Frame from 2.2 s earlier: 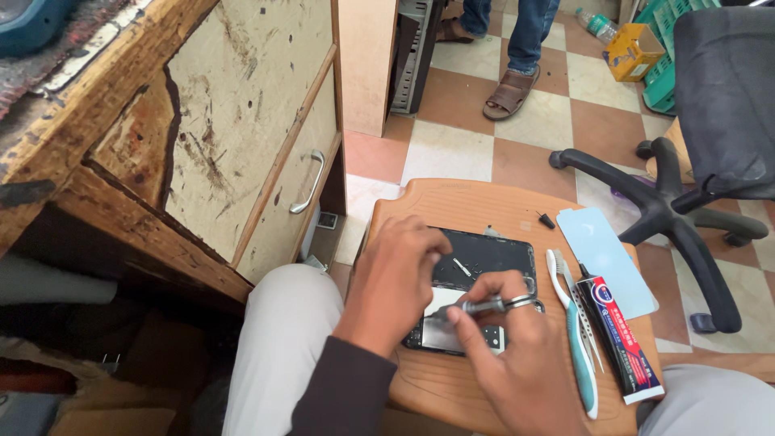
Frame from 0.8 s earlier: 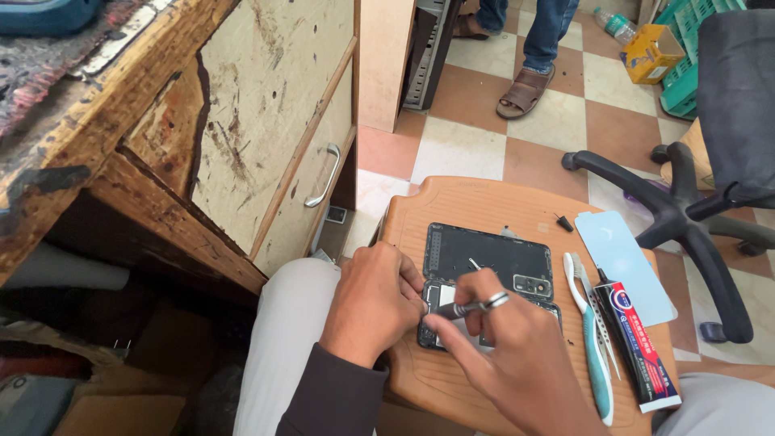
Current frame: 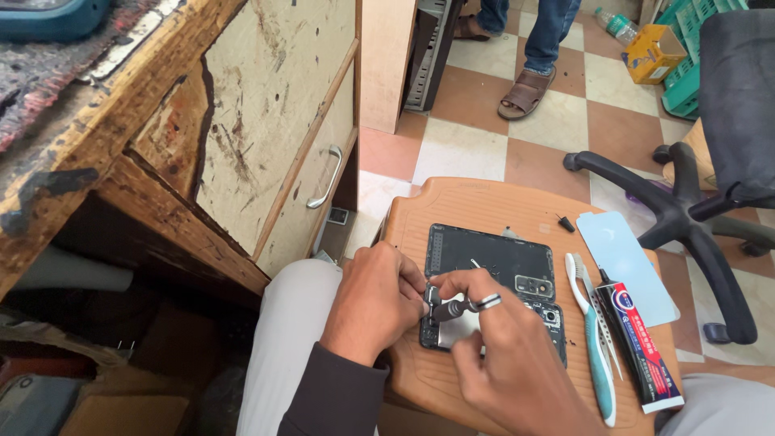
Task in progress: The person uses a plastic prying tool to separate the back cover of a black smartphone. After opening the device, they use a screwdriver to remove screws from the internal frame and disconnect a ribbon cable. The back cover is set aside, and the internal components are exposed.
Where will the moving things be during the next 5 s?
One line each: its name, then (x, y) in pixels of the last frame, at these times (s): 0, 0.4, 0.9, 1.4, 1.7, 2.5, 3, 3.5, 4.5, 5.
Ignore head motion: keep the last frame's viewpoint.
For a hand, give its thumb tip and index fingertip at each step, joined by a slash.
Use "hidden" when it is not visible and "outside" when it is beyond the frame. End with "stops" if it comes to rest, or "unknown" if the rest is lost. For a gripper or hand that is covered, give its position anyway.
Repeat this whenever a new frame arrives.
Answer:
silver precision screwdriver: (455, 309) (463, 308) (539, 286) (560, 285) (513, 320) (475, 335) (457, 342) (461, 341) (562, 299) (592, 288)
left hand: (419, 305)/(417, 292) (418, 293)/(416, 290) (458, 300)/(456, 294) (472, 274)/(476, 272) (468, 275)/(485, 265) (424, 305)/(430, 278) (421, 303)/(426, 281) (425, 305)/(427, 280) (478, 318)/(480, 302) (509, 285)/(511, 278)
right hand: (453, 327)/(448, 290) (449, 328)/(460, 288) (517, 287)/(543, 276) (537, 284)/(565, 280) (484, 326)/(501, 309) (449, 342)/(475, 323) (460, 364)/(453, 323) (453, 359)/(459, 325) (534, 300)/(562, 285) (570, 285)/(599, 275)

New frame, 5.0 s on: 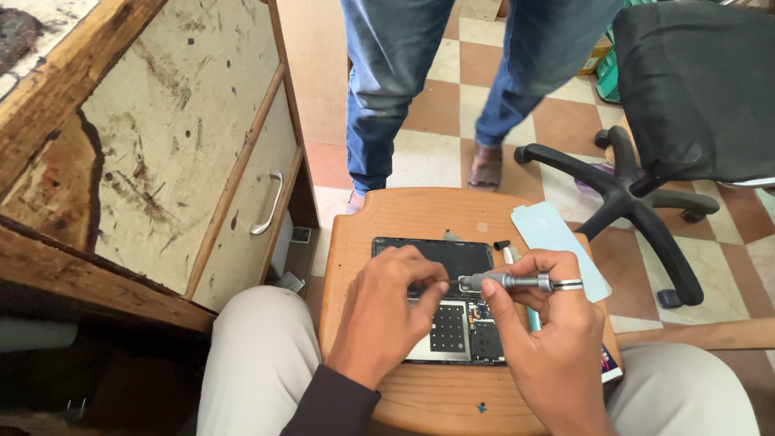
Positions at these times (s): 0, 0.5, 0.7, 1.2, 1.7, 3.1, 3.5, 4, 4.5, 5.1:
silver precision screwdriver: (511, 282) (474, 299) (417, 334) (404, 341) (403, 345) (371, 360) (375, 359) (391, 348) (441, 320) (572, 281)
opened black smartphone body: (441, 332) (441, 332) (434, 330) (431, 331) (431, 332) (434, 331) (437, 332) (434, 331) (424, 332) (449, 329)
left hand: (439, 287)/(441, 281) (366, 271)/(380, 265) (372, 307)/(369, 289) (363, 318)/(364, 297) (361, 323)/(367, 299) (366, 322)/(365, 311) (364, 327)/(364, 313) (361, 321)/(365, 311) (366, 319)/(377, 302) (378, 363)/(379, 349)
right hand: (491, 281)/(516, 269) (449, 305)/(469, 287) (401, 340)/(415, 322) (392, 347)/(402, 328) (391, 348)/(404, 333) (377, 383)/(363, 351) (395, 385)/(370, 348) (386, 366)/(389, 333) (425, 322)/(444, 311) (549, 279)/(574, 278)

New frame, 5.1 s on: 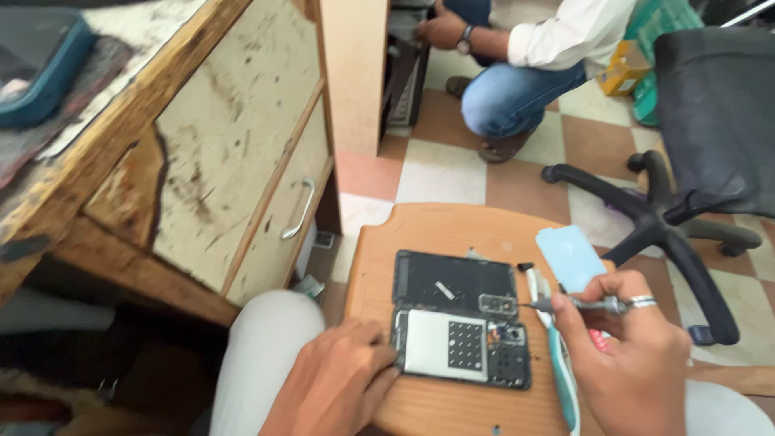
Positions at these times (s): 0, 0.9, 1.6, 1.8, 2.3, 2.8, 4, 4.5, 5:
silver precision screwdriver: (584, 305) (539, 377) (535, 376) (536, 378) (544, 379) stops
opened black smartphone body: (460, 348) (460, 348) (460, 348) (460, 348) (463, 344) (456, 346) (452, 343) (406, 333) (396, 326)
left hand: (389, 375)/(391, 361) (375, 370)/(368, 358) (397, 332)/(382, 321) (432, 292)/(416, 283) (415, 305)/(395, 285) (416, 355)/(380, 316) (397, 337)/(388, 283) (365, 295)/(397, 288) (405, 309)/(401, 282)
right hand: (561, 301)/(586, 302) (517, 383)/(538, 364) (515, 383)/(536, 366) (522, 380)/(541, 367) (479, 380)/(523, 321) (464, 387)/(508, 332) (525, 379)/(530, 384) (457, 395)/(462, 376) (493, 273)/(491, 262)

